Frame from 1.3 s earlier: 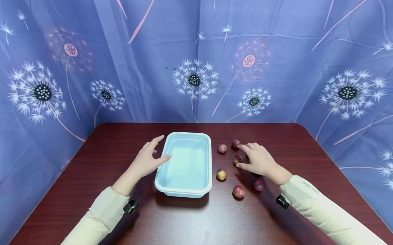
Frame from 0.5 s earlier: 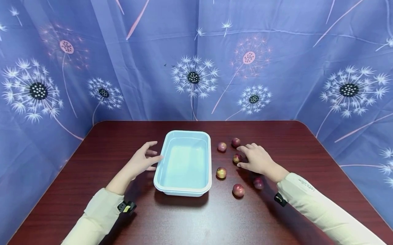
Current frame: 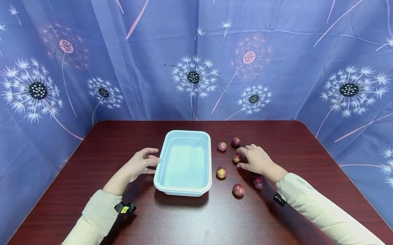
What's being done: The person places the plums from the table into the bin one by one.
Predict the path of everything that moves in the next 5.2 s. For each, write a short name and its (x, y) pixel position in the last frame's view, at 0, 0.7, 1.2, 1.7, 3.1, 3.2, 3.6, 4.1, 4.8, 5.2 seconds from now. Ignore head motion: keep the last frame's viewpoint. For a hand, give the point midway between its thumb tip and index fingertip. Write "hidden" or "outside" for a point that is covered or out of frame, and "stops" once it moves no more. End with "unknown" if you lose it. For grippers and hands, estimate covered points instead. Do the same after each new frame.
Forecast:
red and yellow plum: (236, 159) (237, 159) (237, 158) (237, 155) (223, 137) (220, 137) (214, 141) (205, 145) (193, 158) (190, 163)
right hand: (240, 158) (239, 159) (239, 158) (239, 155) (225, 138) (223, 138) (215, 140) (207, 145) (196, 159) (192, 164)

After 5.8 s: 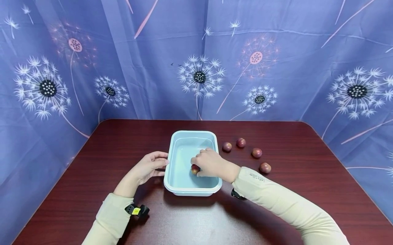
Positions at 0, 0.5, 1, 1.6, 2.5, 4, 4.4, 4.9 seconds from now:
right hand: (198, 171) (199, 174) (197, 169) (204, 156) (221, 149) (228, 161) (227, 167) (226, 172)

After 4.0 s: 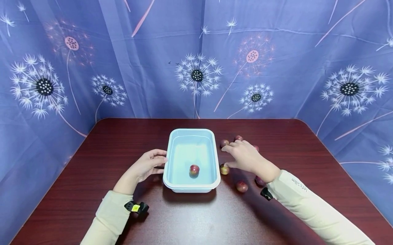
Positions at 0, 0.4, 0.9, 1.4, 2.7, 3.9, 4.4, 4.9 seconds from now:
yellowish plum: (225, 169) (225, 169) (225, 169) (224, 170) (226, 155) (207, 139) (201, 144) (198, 150)
right hand: (226, 158) (225, 164) (224, 169) (225, 172) (226, 156) (208, 141) (201, 146) (199, 152)

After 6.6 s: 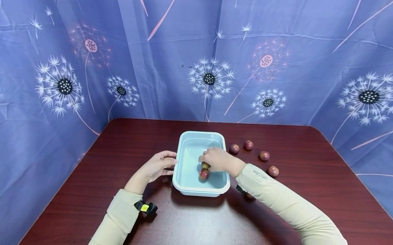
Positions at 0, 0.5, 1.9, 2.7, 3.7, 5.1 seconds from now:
right hand: (208, 166) (207, 166) (216, 156) (231, 159) (245, 180) (253, 194)

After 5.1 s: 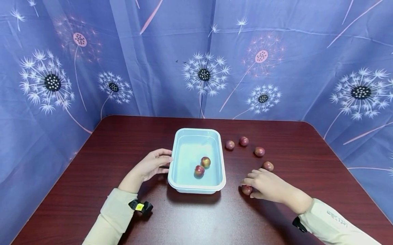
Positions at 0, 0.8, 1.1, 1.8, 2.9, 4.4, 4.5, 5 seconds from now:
red plum: (247, 189) (246, 179) (245, 171) (235, 159) (217, 155) (209, 169) stops
right hand: (249, 191) (247, 179) (246, 172) (236, 160) (218, 156) (212, 171) (212, 172) (212, 174)

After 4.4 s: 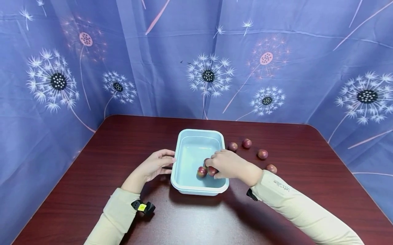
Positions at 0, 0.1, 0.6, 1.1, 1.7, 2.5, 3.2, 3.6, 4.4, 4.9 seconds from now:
right hand: (215, 172) (215, 173) (215, 175) (214, 175) (212, 170) (220, 154) (240, 151) (248, 152) (257, 162) (263, 172)

